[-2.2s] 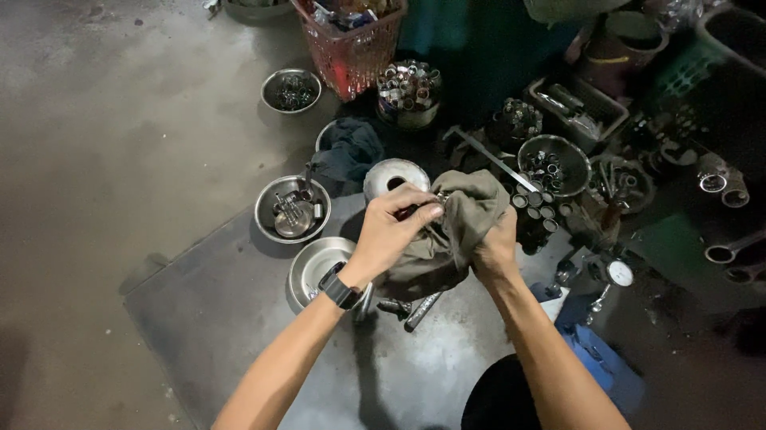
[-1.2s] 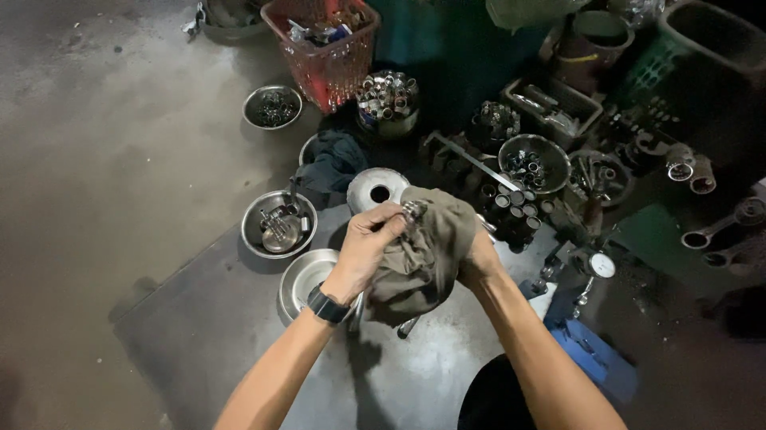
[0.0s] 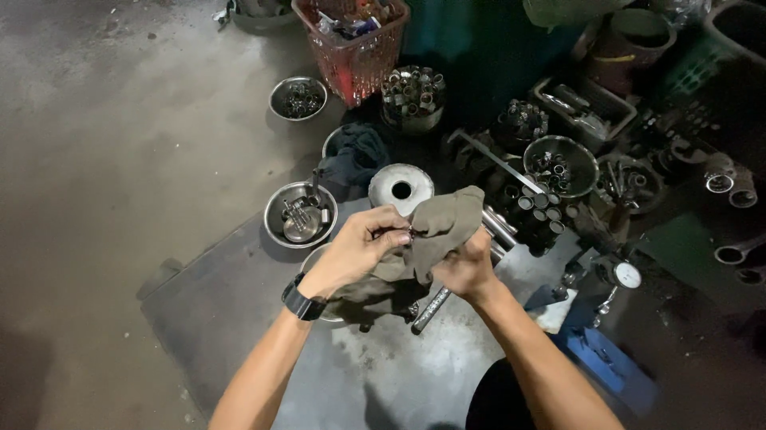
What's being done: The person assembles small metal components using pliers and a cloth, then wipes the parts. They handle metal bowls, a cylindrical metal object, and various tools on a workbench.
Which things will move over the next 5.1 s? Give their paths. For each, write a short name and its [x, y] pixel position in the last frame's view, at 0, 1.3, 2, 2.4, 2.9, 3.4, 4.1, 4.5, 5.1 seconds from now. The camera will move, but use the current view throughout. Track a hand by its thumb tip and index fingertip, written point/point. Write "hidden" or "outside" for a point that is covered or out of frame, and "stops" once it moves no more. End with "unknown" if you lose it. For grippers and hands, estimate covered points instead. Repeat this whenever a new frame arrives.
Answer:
olive-gray cloth rag: [416, 251] [426, 260] [417, 259] [422, 260] [419, 264] [438, 225] [397, 257] [413, 250] [415, 254]
small metal bearing cage: [410, 234] [432, 227] [426, 224] [423, 231] [424, 231] [368, 186] [391, 205] [407, 213] [415, 210]
left hand: [408, 240]/[409, 235] [423, 239]/[425, 229] [416, 236]/[420, 228] [416, 242]/[420, 237] [418, 244]/[420, 235] [366, 195]/[363, 185] [385, 202]/[396, 211] [405, 228]/[403, 200] [406, 225]/[408, 198]
right hand: [418, 249]/[423, 229] [448, 227]/[441, 224] [446, 226]/[439, 222] [439, 242]/[439, 222] [439, 243]/[436, 233] [542, 186]/[499, 172] [415, 233]/[438, 176] [423, 217]/[427, 192] [425, 220]/[432, 190]

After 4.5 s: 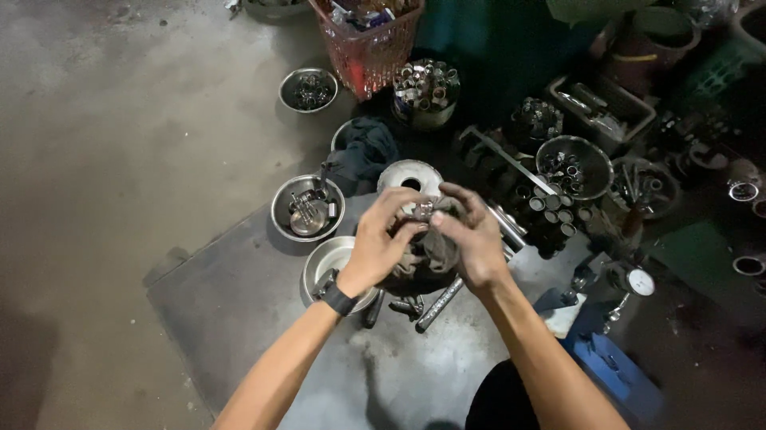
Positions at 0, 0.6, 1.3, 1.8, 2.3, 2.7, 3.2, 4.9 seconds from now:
olive-gray cloth rag: [427, 248] [430, 252] [414, 257] [425, 256] [416, 265] [398, 241] [420, 208] hidden
small metal bearing cage: [423, 210] [430, 207] [417, 212] [416, 200] [435, 206] [375, 173] [338, 148] [323, 223]
left hand: [420, 225]/[419, 197] [421, 223]/[425, 194] [421, 213]/[424, 191] [425, 216]/[418, 187] [428, 219]/[428, 213] [379, 178]/[383, 182] [333, 155]/[344, 158] [330, 227]/[333, 236]
right hand: [439, 214]/[444, 189] [441, 218]/[449, 187] [442, 214]/[438, 188] [443, 205]/[428, 208] [448, 201]/[439, 195] [408, 234]/[404, 214] [435, 218]/[425, 193] unknown

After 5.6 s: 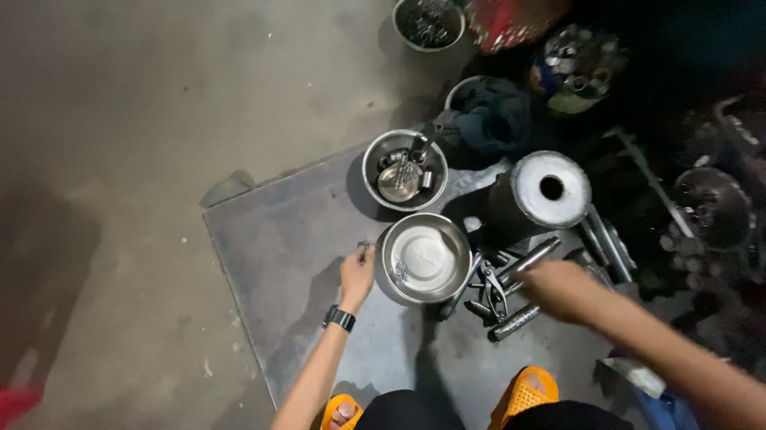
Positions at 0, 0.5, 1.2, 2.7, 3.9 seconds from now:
small metal bearing cage: [364, 247] [361, 250] [382, 251] [394, 248] [397, 247]
left hand: [372, 247]/[372, 251] [363, 255]/[364, 254] [378, 254]/[381, 250] [394, 256]/[398, 250] [398, 257]/[401, 250]
right hand: [521, 293]/[509, 276] [392, 266]/[390, 249] [397, 262]/[398, 255] [428, 266]/[430, 264] [416, 259]/[416, 258]

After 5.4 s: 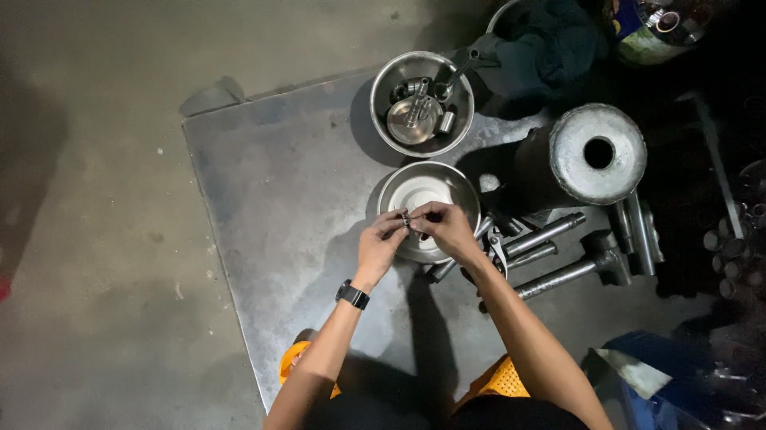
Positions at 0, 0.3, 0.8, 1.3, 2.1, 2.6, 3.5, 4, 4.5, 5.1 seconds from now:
metal pliers: [497, 250] [497, 250] [497, 250] [497, 250] [497, 250] [498, 244] [500, 233] [423, 228] stops
left hand: [405, 230]/[408, 222] [402, 230]/[406, 221] [393, 226]/[396, 217] [402, 233]/[404, 223] [400, 234]/[402, 224] [402, 233]/[407, 226] [391, 221]/[398, 216] [394, 221]/[399, 215] stops
right hand: [415, 223]/[412, 218] [414, 223]/[416, 221] [421, 221]/[425, 216] [408, 222]/[409, 219] [413, 223]/[410, 219] [453, 229]/[467, 221] [480, 240]/[482, 246] [431, 243]/[434, 229] [428, 237]/[432, 220] [431, 236]/[435, 235]

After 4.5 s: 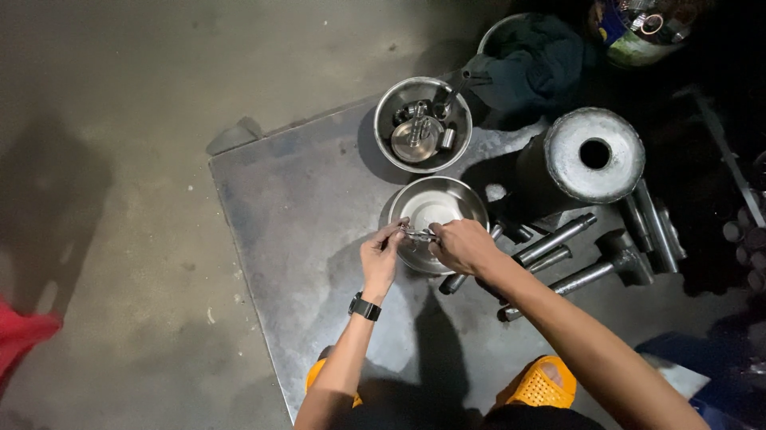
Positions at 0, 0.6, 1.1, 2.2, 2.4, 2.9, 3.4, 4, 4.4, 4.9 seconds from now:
small metal bearing cage: [405, 227] [402, 227] [404, 225] [395, 225] [367, 223] [377, 232] [401, 231] [399, 229] [395, 232] [403, 228]
metal pliers: [426, 235] [425, 237] [426, 237] [423, 239] [410, 292] [398, 297] stops
left hand: [400, 232]/[405, 225] [402, 230]/[406, 228] [403, 229]/[405, 229] [395, 225]/[396, 226] [365, 218]/[371, 222] [374, 235]/[378, 231] [399, 241]/[401, 232] [399, 241]/[402, 232] [393, 239]/[395, 232] [403, 240]/[404, 233]
right hand: [432, 246]/[435, 230] [435, 245]/[439, 245] [433, 247]/[441, 244] [435, 250]/[439, 244] [423, 295]/[418, 282] [413, 258]/[416, 252] [419, 230]/[417, 226] [417, 235]/[417, 230] [414, 248]/[415, 235] [417, 230]/[413, 225]

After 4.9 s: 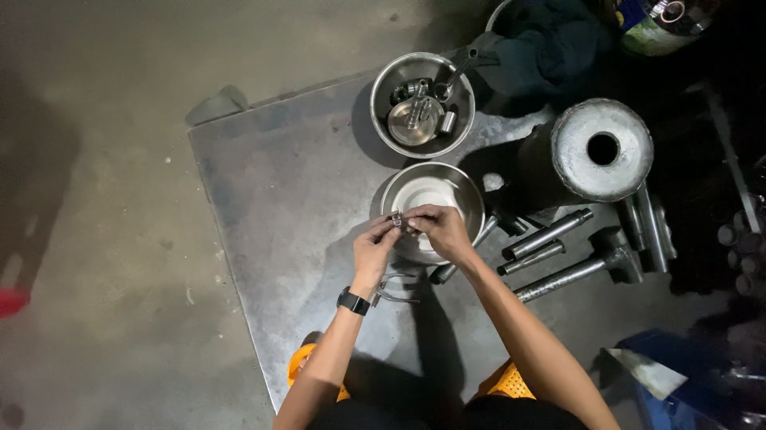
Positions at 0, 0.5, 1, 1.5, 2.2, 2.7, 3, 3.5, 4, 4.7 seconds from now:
small metal bearing cage: [396, 219] [403, 223] [392, 218] [396, 223] [403, 224] [387, 216] [389, 219] [396, 222] [372, 212] [399, 218]
metal pliers: [395, 288] [395, 288] [395, 288] [395, 288] [395, 288] [395, 288] [395, 288] [395, 288] [377, 294] [421, 226]
left hand: [396, 230]/[398, 223] [402, 237]/[403, 228] [389, 229]/[392, 221] [397, 235]/[399, 227] [403, 239]/[404, 230] [387, 226]/[390, 222] [392, 229]/[392, 220] [396, 236]/[397, 224] [367, 217]/[372, 210] [395, 222]/[400, 215]
right hand: [411, 221]/[407, 216] [409, 228]/[412, 222] [414, 249]/[425, 244] [415, 223]/[414, 220] [409, 231]/[409, 223] [413, 238]/[410, 223] [411, 235]/[414, 225] [398, 227]/[400, 223] [397, 310]/[391, 295] [433, 238]/[436, 225]

